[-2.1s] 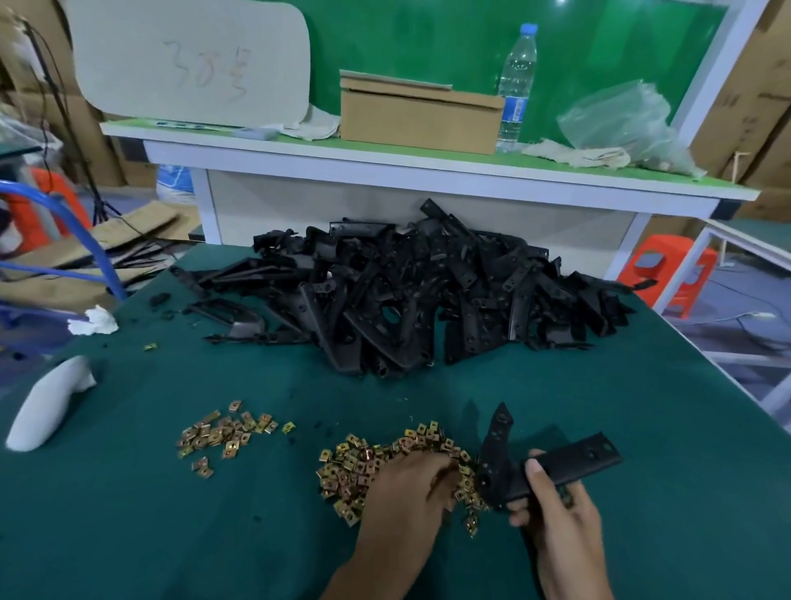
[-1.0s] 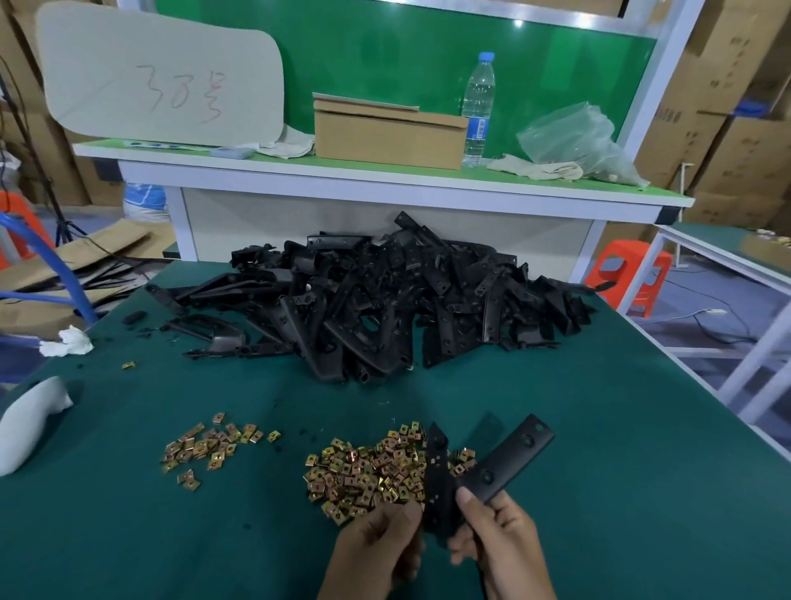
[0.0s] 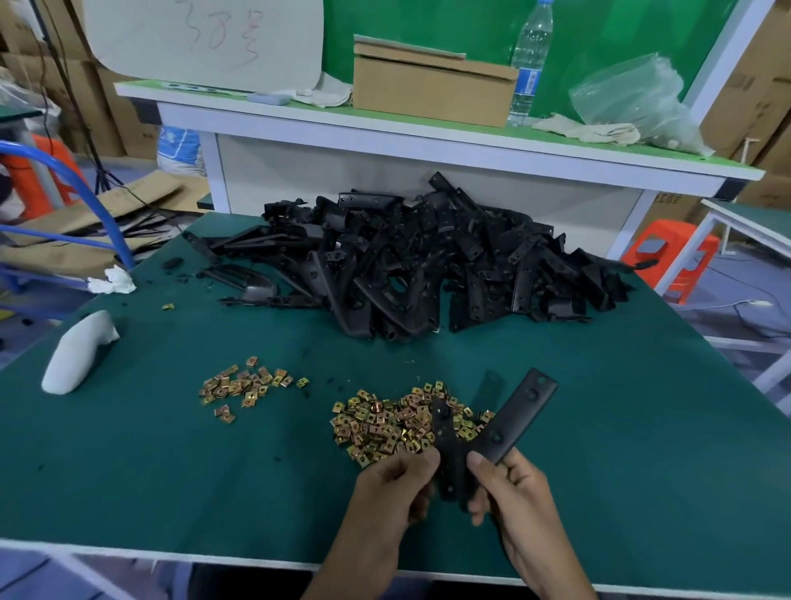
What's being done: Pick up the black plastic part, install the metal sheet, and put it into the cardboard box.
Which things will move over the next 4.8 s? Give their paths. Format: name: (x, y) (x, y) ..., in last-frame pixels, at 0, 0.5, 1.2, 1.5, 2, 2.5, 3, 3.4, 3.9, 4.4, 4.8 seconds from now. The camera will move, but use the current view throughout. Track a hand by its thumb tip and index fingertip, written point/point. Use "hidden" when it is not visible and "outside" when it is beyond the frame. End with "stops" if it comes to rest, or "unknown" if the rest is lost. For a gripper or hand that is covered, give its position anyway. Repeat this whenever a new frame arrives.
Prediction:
small brass metal clip: hidden hidden hidden hidden hidden hidden hidden hidden hidden (401, 394) (428, 417)
left hand: (438, 453)/(428, 486) (452, 466)/(437, 492) (330, 403)/(336, 398) (340, 397)/(340, 400) (354, 407)/(360, 399) (345, 391)/(363, 386) (360, 397)/(371, 389) (358, 392)/(361, 386) (363, 387)/(364, 387) (390, 394)/(402, 388) (424, 420)/(429, 415)

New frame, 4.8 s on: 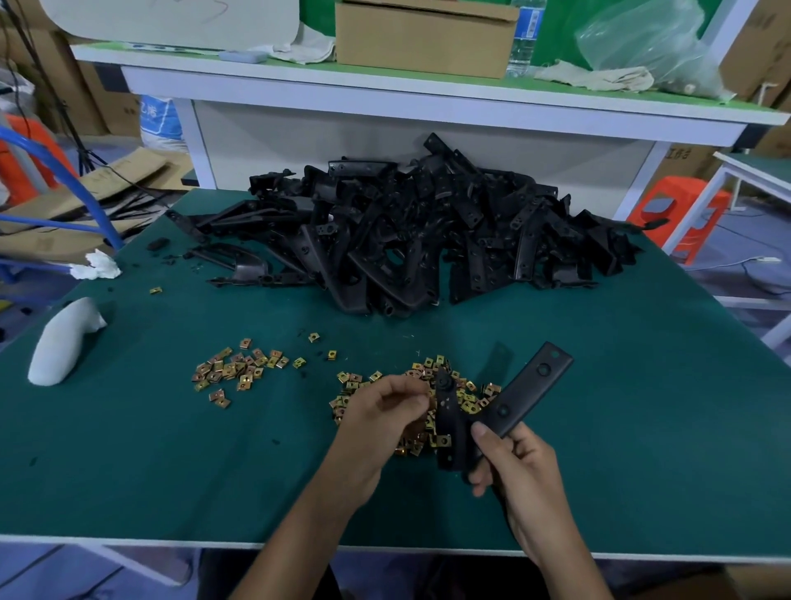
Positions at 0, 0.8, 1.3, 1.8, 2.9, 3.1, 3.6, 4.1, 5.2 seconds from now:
black plastic angled bracket: (503, 411) (491, 416) (521, 441) hidden hidden hidden hidden hidden hidden
black plastic angled bracket: (381, 282) (381, 282) (381, 282) hidden (435, 269) (544, 391) (563, 429) (565, 428) (569, 435)
small brass metal clip: (442, 440) (441, 455) (452, 468) hidden hidden hidden hidden hidden hidden
small brass metal clip: (430, 395) (433, 417) hidden hidden hidden hidden hidden hidden hidden
small brass metal clip: hidden hidden hidden hidden hidden hidden hidden (469, 447) (509, 449)
left hand: (426, 398)/(431, 393) (431, 422)/(429, 399) (453, 413)/(454, 404) (474, 422)/(491, 424) (423, 271)/(430, 261) (479, 378)/(511, 387) (430, 356)/(431, 355) (461, 462)/(472, 456) (476, 396)/(483, 403)
right hand: (475, 430)/(475, 437) (464, 432)/(469, 449) (487, 462)/(487, 468) outside (514, 447)/(511, 443) (545, 416)/(498, 420) (517, 425)/(504, 401) (516, 428)/(521, 392) (519, 430)/(510, 395)

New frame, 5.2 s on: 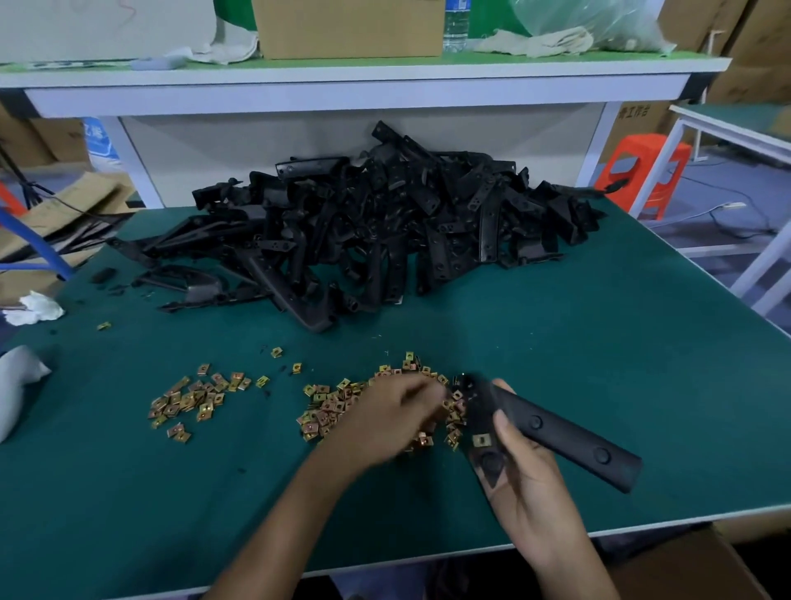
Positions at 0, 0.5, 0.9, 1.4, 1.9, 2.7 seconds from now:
left hand: (443, 391)/(451, 397) (408, 346)/(410, 346) (447, 417)/(455, 400) (443, 413)/(457, 411) (444, 421)/(448, 409) (451, 416)/(444, 403)

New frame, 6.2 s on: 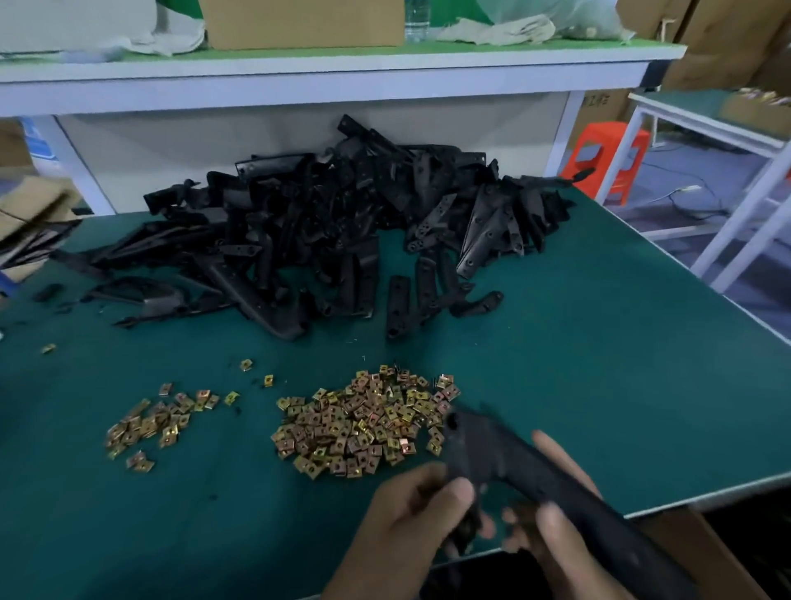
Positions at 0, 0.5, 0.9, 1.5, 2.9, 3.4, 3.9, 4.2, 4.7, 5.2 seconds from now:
black plastic angled bracket: (544, 482) (544, 448) (535, 438) (531, 435) (511, 440) (506, 442) (496, 444) stops
small brass metal clip: hidden hidden hidden (424, 425) (429, 446) (426, 442) (417, 451) stops
left hand: (471, 478)/(483, 495) (421, 370)/(420, 365) (399, 380)/(405, 371) (432, 429)/(418, 426) (422, 453)/(437, 441) (427, 450)/(435, 427) (415, 454)/(430, 440) (419, 460)/(427, 439) (417, 457)/(432, 450) (416, 466)/(426, 457)
right hand: (525, 486)/(499, 442) (535, 425)/(523, 399) (520, 418)/(503, 398) (517, 414)/(494, 393) (491, 424)/(477, 399) (474, 432)/(476, 402) (463, 431)/(470, 403) (462, 435)/(468, 404) (468, 431)/(473, 402) (464, 432)/(469, 406)

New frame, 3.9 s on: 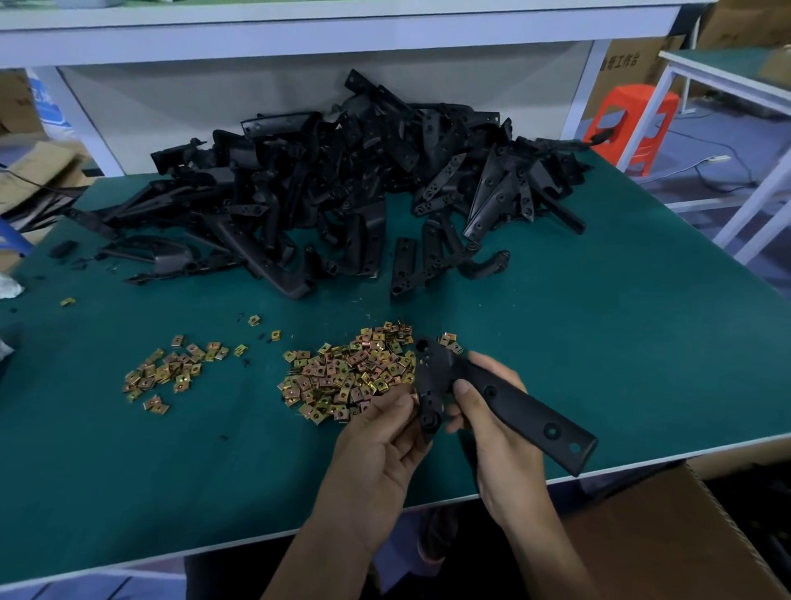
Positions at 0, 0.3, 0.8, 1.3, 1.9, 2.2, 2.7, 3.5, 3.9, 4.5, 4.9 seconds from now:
black plastic angled bracket: (493, 395) (490, 397) (496, 397) (492, 397) (492, 407) (505, 399) (498, 399) (507, 400) (502, 398) (491, 405) (532, 458)
small brass metal clip: (415, 397) (415, 398) (415, 395) (415, 400) hidden hidden hidden (434, 403) (430, 405) (423, 428) hidden
small brass metal clip: hidden hidden hidden hidden hidden hidden hidden (414, 359) (416, 364) (406, 390) hidden
left hand: (414, 400)/(428, 387) (417, 405)/(427, 389) (416, 403)/(430, 397) (414, 411)/(424, 404) (449, 403)/(434, 414) (423, 352)/(400, 397) (391, 314)/(387, 316) (403, 368)/(413, 370) (413, 376)/(412, 365) (403, 402)/(403, 373) (472, 412)/(463, 373)
right hand: (461, 381)/(470, 356) (461, 384)/(468, 357) (467, 381)/(473, 355) (463, 382)/(469, 359) (463, 390)/(471, 363) (479, 379)/(488, 359) (470, 382)/(478, 359) (474, 380)/(474, 363) (472, 385)/(471, 363) (458, 394)/(456, 373) (499, 441)/(506, 401)

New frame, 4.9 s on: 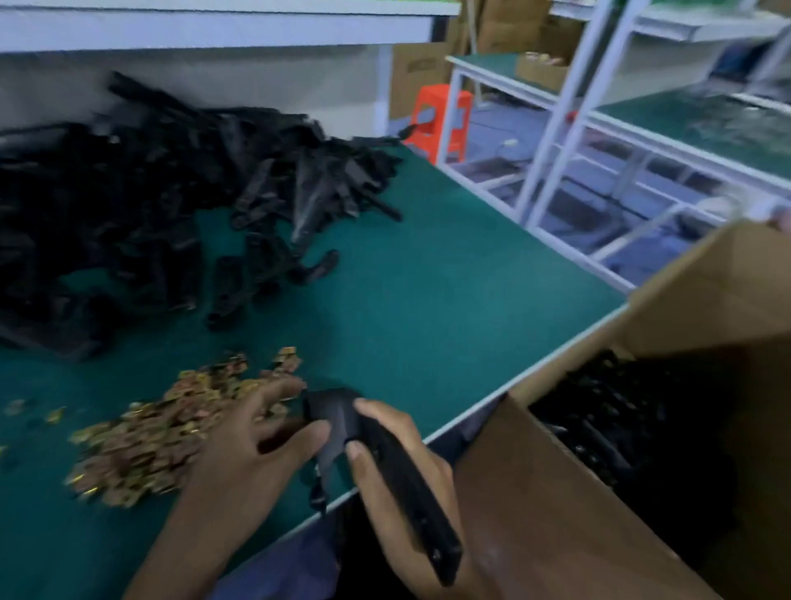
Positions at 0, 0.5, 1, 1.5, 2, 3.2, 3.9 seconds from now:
black plastic angled bracket: (227, 291) (227, 291) (227, 291) (264, 303) (362, 404) (372, 395) (359, 402)
small brass metal clip: hidden hidden hidden hidden hidden (271, 426) (288, 434)
left hand: (327, 424)/(313, 387) (390, 431)/(379, 405) (274, 310)/(238, 283) (239, 277)/(261, 280) (280, 431)/(333, 383) (268, 442)/(275, 419) (287, 444)/(298, 430)
right hand: (351, 447)/(350, 404) (660, 426)/(654, 419) (330, 403)/(325, 384) (349, 381)/(336, 380) (341, 392)/(329, 383) (332, 390)/(336, 371) (317, 398)/(329, 380)

